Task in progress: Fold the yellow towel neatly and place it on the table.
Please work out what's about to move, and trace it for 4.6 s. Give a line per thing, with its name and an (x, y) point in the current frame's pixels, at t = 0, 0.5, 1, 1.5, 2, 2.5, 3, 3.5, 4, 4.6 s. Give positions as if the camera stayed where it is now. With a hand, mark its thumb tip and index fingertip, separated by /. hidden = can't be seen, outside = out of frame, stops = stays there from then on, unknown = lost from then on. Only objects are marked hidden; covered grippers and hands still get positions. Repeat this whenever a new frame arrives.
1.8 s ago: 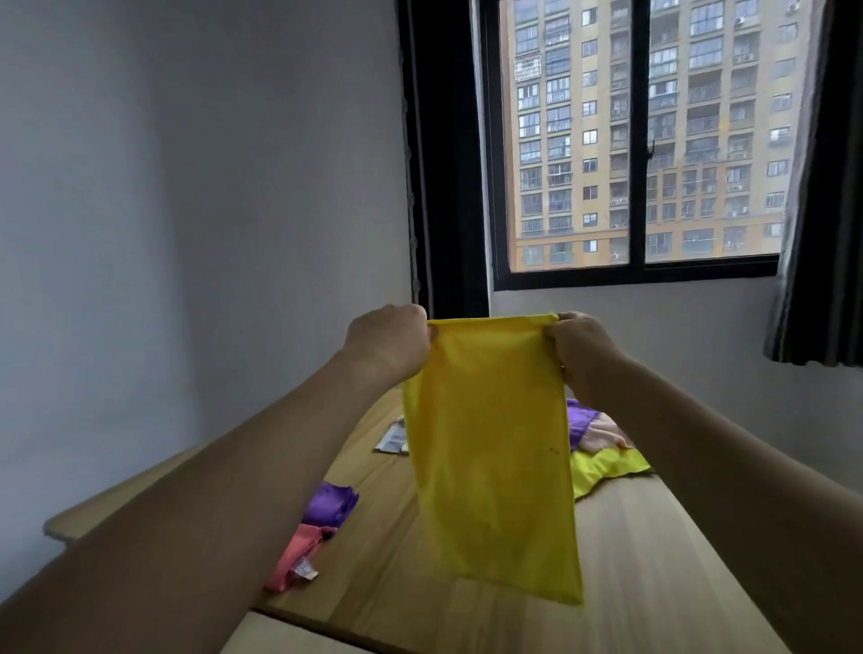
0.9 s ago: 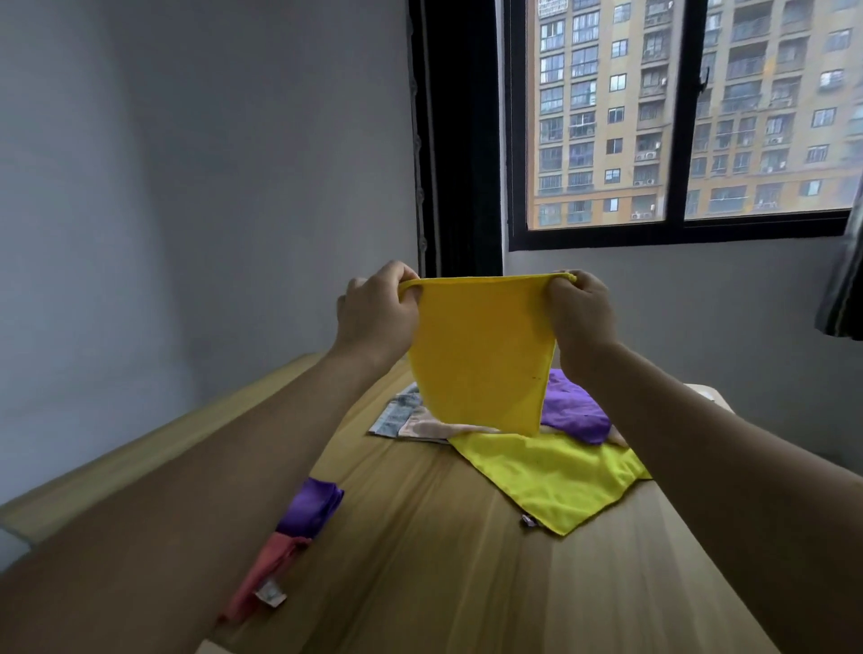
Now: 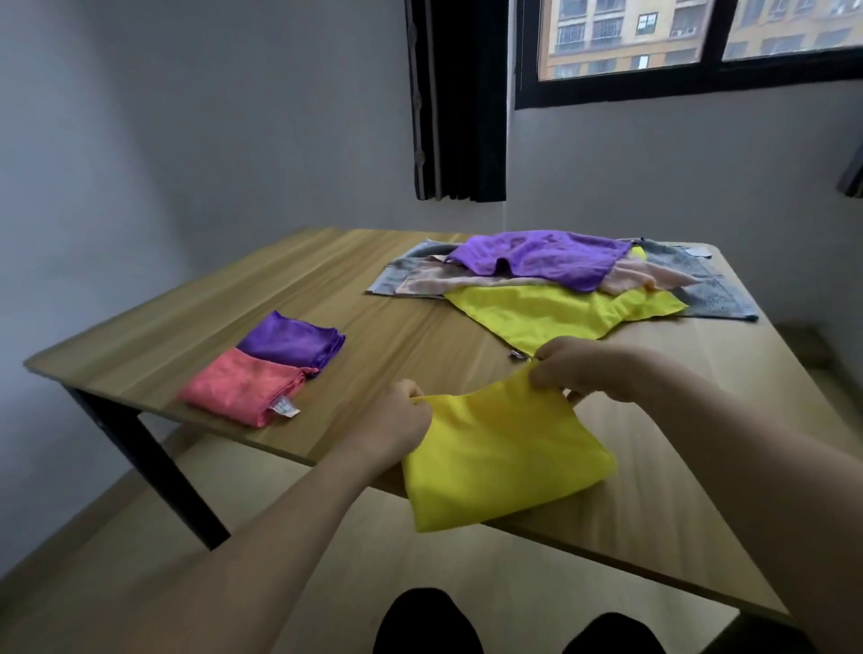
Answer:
yellow towel: (502, 452) (500, 442) (501, 442) (497, 442) (503, 437) (486, 413) (493, 365) (482, 409) (535, 429) (515, 434)
left hand: (424, 404)/(429, 409) (430, 405)/(429, 399) (423, 411)/(427, 398) (425, 408)/(428, 398) (422, 405)/(429, 405) (433, 374)/(433, 366) (436, 326)/(444, 333) (462, 345)/(467, 335) (529, 460)/(532, 442) (475, 441)/(465, 422)
right hand: (537, 383)/(529, 385) (525, 403)/(507, 381) (534, 395)/(517, 381) (507, 408)/(514, 387) (532, 404)/(540, 385) (517, 376)/(504, 367) (487, 343)/(506, 332) (504, 385)/(529, 399) (572, 413)/(558, 414) (527, 411)/(521, 397)

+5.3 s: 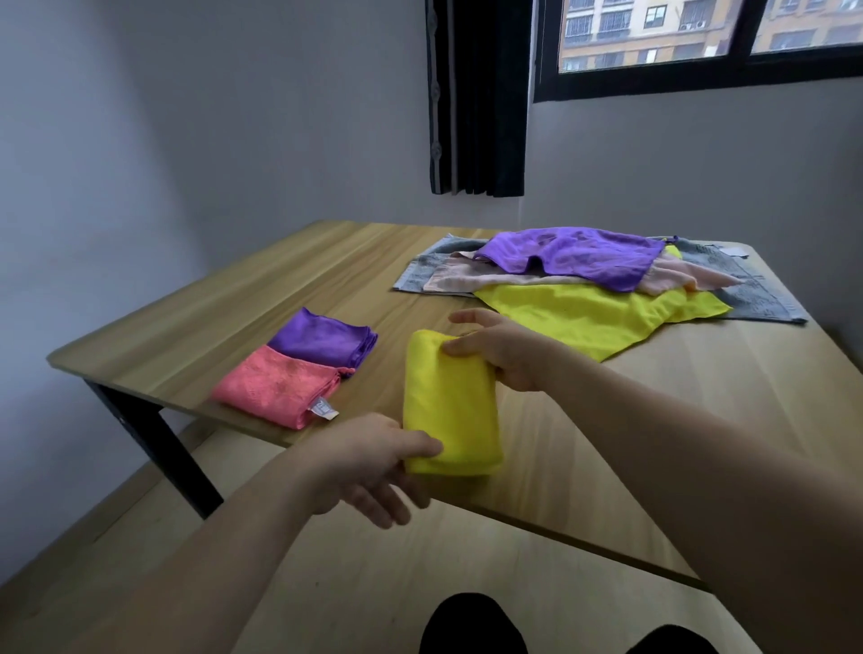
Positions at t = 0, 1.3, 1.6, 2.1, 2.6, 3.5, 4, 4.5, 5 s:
yellow towel: (452, 402) (372, 421) (376, 421) (439, 404) stops
yellow towel: (587, 314) (587, 314) (587, 314) (587, 314) (590, 304) (648, 190) (705, 252) (646, 378) (633, 375)
left hand: (440, 455)/(424, 473) (364, 388)/(372, 376) (357, 374)/(378, 368) (489, 330)/(498, 319) (539, 332)/(551, 317) (598, 252)/(569, 240) unknown
right hand: (439, 348)/(446, 323) (429, 413)/(445, 404) (462, 382)/(477, 388) (592, 343)/(595, 325) (603, 334)/(605, 336) outside outside (757, 220)/(736, 228) (720, 319)/(707, 326)

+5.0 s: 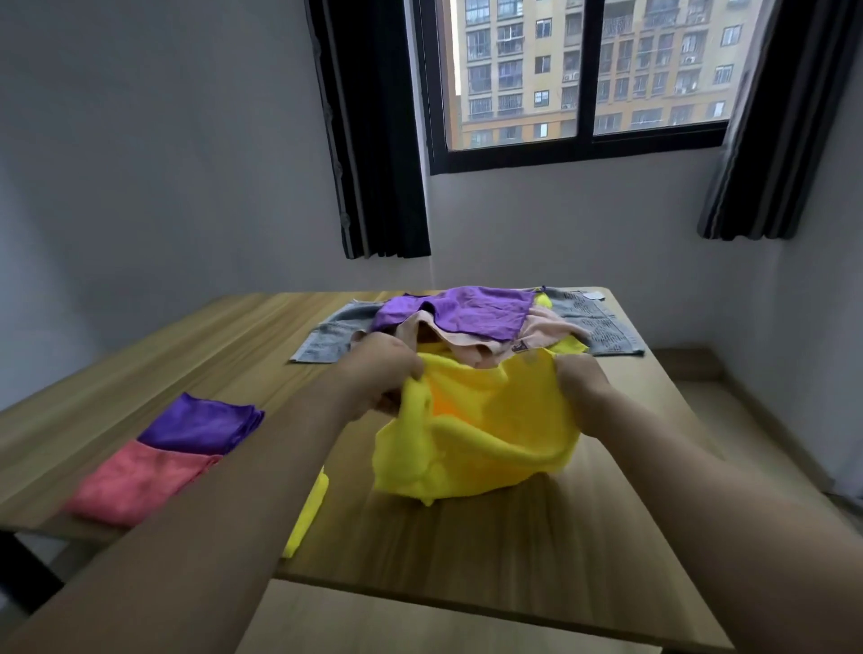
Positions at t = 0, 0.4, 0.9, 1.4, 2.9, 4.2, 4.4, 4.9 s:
yellow towel: (479, 425) (482, 441) (475, 443) (488, 434) (494, 434) (366, 345) (358, 362) (377, 327)
left hand: (418, 372)/(420, 375) (432, 398)/(459, 396) (435, 432)/(452, 426) (490, 368)/(485, 371) (466, 382)/(466, 391) (344, 204)/(348, 206) (333, 198)/(335, 212) (323, 183)/(331, 158)
right hand: (554, 363)/(545, 370) (525, 367)/(524, 375) (503, 373)/(497, 387) (522, 382)/(513, 375) (503, 376)/(506, 372) (473, 259)/(459, 239) (438, 227)/(437, 233) (476, 208)/(474, 198)

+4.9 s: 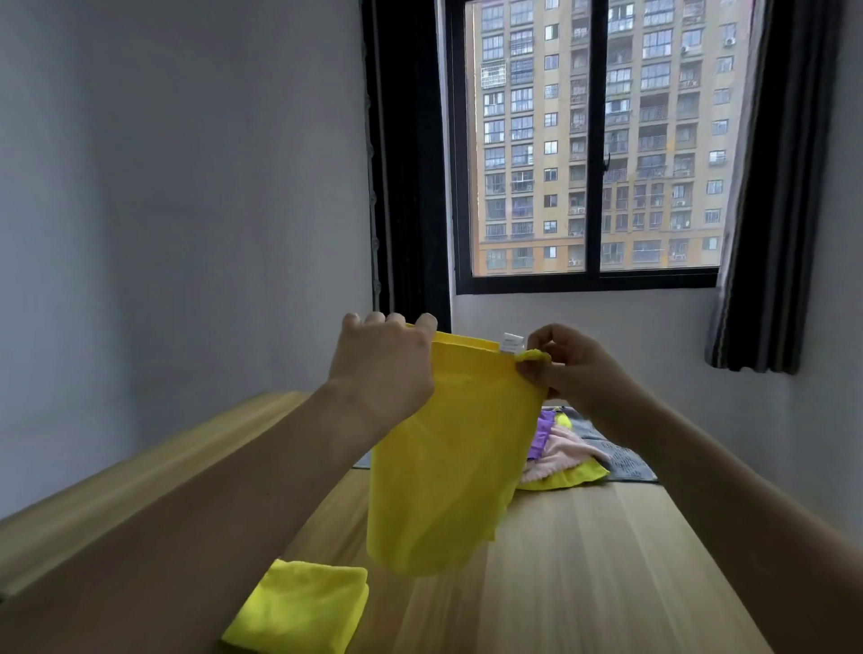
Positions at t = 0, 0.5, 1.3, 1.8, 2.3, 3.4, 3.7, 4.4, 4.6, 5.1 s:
yellow towel: (448, 452) (475, 473) (475, 474) (454, 487) (483, 489) (513, 521) outside (577, 615) (569, 619) (546, 591)
left hand: (416, 342)/(420, 323) (440, 341)/(425, 341) (465, 349)/(439, 369) (462, 366)/(407, 380) (415, 408)/(417, 405) (461, 556)/(456, 551) outside (496, 555)/(491, 539) (493, 552)/(489, 538) (478, 522)/(473, 512)
right hand: (523, 365)/(522, 360) (538, 338)/(524, 342) (529, 376)/(524, 381) (509, 377)/(518, 382) (517, 374)/(520, 385) (590, 515)/(583, 529) (634, 649)/(607, 625) (610, 554)/(624, 563) (574, 570)/(571, 538) (548, 553)/(557, 543)

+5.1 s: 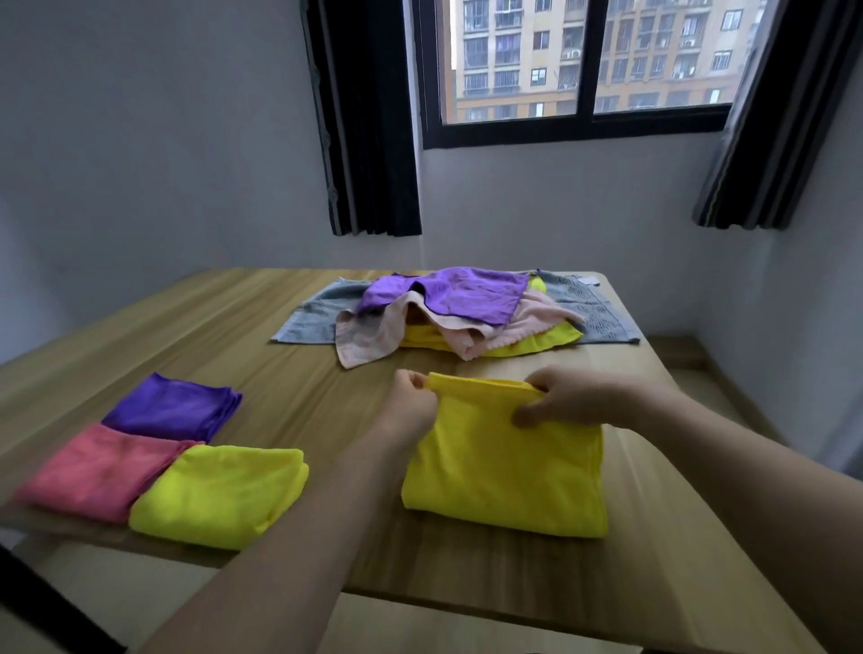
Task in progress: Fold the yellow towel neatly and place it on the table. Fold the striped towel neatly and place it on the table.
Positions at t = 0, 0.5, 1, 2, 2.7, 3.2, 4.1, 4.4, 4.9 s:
yellow towel: (506, 456) (455, 471) (456, 490) (426, 459) (436, 459) (305, 398) (332, 368) stops
pink and white striped towel: (391, 321) (391, 321) (391, 321) (391, 321) (391, 321) (391, 321) (390, 322) (391, 309) (353, 271)
left hand: (433, 393)/(428, 382) (482, 543)/(508, 519) (418, 503)/(412, 507) (390, 421)/(378, 409) (381, 432)/(365, 421) (298, 349)/(303, 354) (366, 354)/(360, 351) (332, 302)/(333, 311) (299, 229)/(316, 239)
right hand: (509, 420)/(520, 409) (554, 400)/(534, 377) (492, 501)/(475, 464) (440, 413)/(458, 415) (440, 412)/(459, 411) (348, 368)/(352, 385) (419, 337)/(423, 291) (425, 335)/(426, 332) (405, 278)/(400, 284)

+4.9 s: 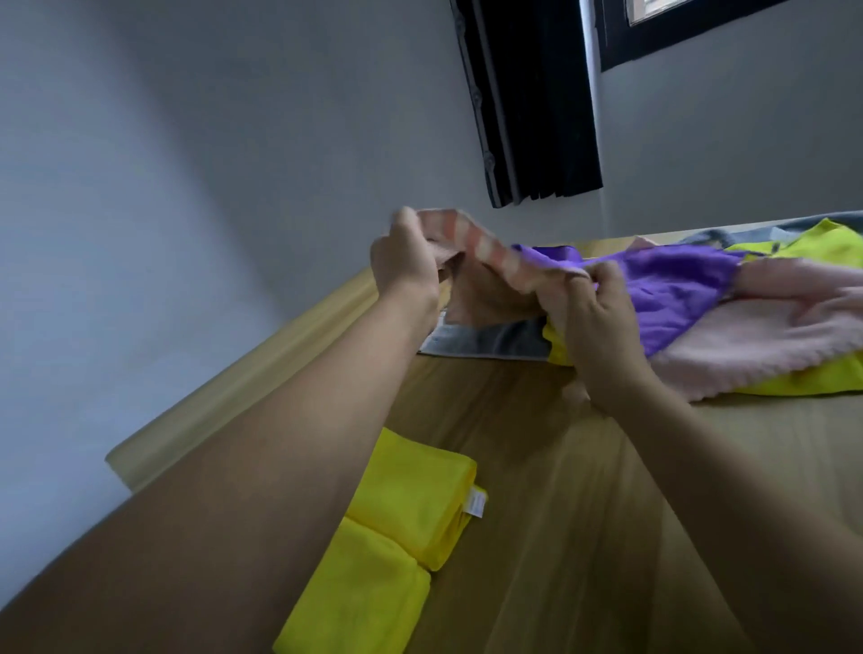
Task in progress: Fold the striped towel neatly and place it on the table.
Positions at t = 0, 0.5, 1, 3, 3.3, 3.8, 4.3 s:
pink and white striped towel: (492, 270) (492, 351) (480, 310) (598, 431) (586, 448) (607, 441) (615, 454)
purple towel: (654, 286) (606, 293) (633, 283) (440, 443) stops
left hand: (412, 222)/(437, 231) (484, 311)/(475, 288) (436, 212)/(430, 233) (444, 204)/(419, 264) (464, 249)/(480, 284) (513, 240)/(529, 272) (530, 236)/(545, 264)
right hand: (575, 273)/(567, 282) (567, 352)/(578, 302) (505, 360)/(559, 256) (612, 265)/(619, 276) (608, 279)/(584, 300) (647, 225)/(612, 216) (657, 226)/(606, 224)

